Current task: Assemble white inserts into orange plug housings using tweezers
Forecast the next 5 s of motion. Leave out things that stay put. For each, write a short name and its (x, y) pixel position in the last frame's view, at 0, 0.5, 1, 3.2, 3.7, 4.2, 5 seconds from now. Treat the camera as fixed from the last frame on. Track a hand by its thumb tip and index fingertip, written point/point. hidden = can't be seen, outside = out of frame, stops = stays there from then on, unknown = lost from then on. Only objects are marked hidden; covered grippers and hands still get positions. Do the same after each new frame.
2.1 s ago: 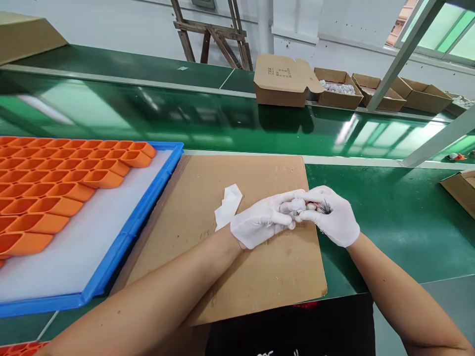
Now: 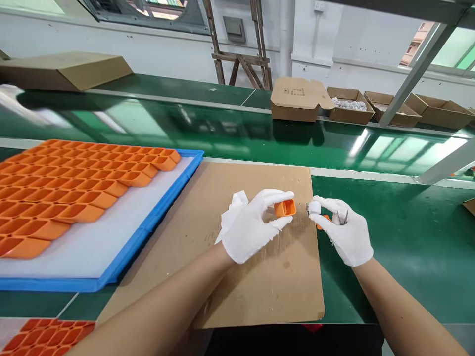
orange plug housing: (285, 208) (287, 214) (290, 220) (294, 243) outside (286, 257) (294, 229)
white insert wired to orange plug cap: (316, 211) (317, 212) (309, 222) (314, 274) (329, 268) (345, 262) (307, 222)
metal tweezers: (344, 218) (343, 222) (336, 239) (329, 234) (343, 229) (358, 224) hidden
right hand: (312, 215)/(315, 202) (312, 220)/(317, 208) (311, 230)/(311, 211) (310, 277)/(285, 221) unknown

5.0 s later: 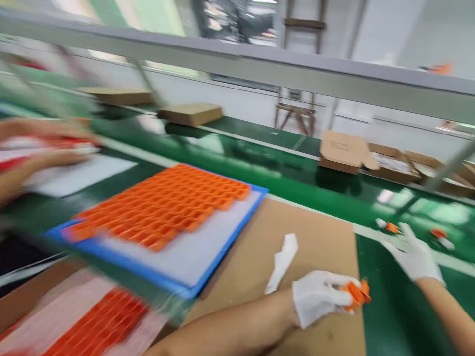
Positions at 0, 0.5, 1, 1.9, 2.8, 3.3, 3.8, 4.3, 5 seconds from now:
orange plug housing: (350, 295) hidden hidden (352, 296) (336, 274) (342, 278) (339, 272) (336, 265) (342, 276)
white insert wired to orange plug cap: (364, 291) hidden hidden (367, 291) (359, 275) (356, 279) (366, 270) (365, 271) (356, 284)
metal tweezers: hidden hidden (322, 187) (404, 223) (390, 298) (383, 295) (394, 289) (392, 289) (376, 312)
white insert wired to orange plug cap: (442, 238) hidden hidden (400, 217) (284, 190) stops

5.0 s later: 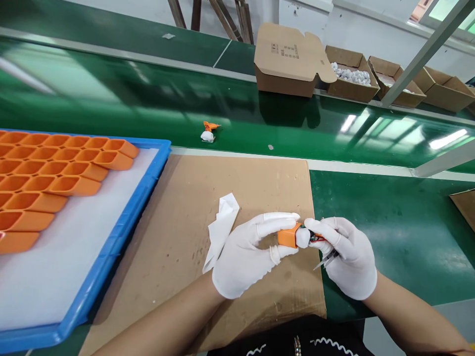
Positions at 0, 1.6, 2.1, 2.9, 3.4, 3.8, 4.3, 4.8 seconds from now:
orange plug housing: (288, 235) (296, 255) (293, 250) (286, 230) (289, 228) (291, 235) (294, 238) (296, 242)
white insert wired to orange plug cap: (305, 237) (311, 263) (302, 267) (295, 239) (294, 239) (299, 241) (299, 248) (299, 254)
metal tweezers: (326, 260) (338, 237) (318, 247) (340, 233) (311, 224) (306, 224) (310, 227) (310, 230)
left hand: (297, 246)/(301, 227) (303, 263)/(316, 243) (300, 257)/(307, 225) (291, 235)/(291, 218) (296, 238)/(295, 218) (298, 244)/(297, 225) (299, 253)/(301, 226) (298, 258)/(305, 228)
right hand: (321, 240)/(306, 220) (304, 266)/(294, 248) (292, 250)/(293, 256) (306, 233)/(302, 226) (334, 221)/(309, 216) (332, 219)/(307, 220) (332, 222)/(307, 222) (337, 220)/(313, 219)

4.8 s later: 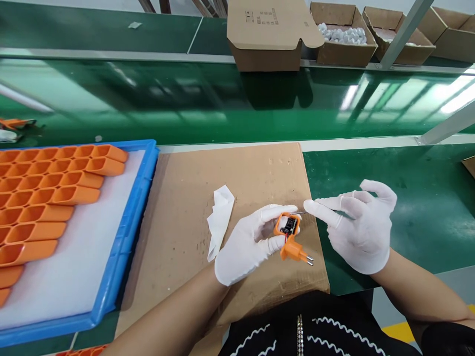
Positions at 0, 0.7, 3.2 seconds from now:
orange plug housing: (287, 225) (288, 232) (252, 190)
white insert wired to orange plug cap: (291, 236) (289, 244) (232, 175)
left hand: (289, 241)/(296, 211) (290, 247)/(305, 223) (237, 195)/(257, 170)
right hand: (329, 200)/(303, 201) (326, 206)/(301, 209) (300, 206)/(292, 206)

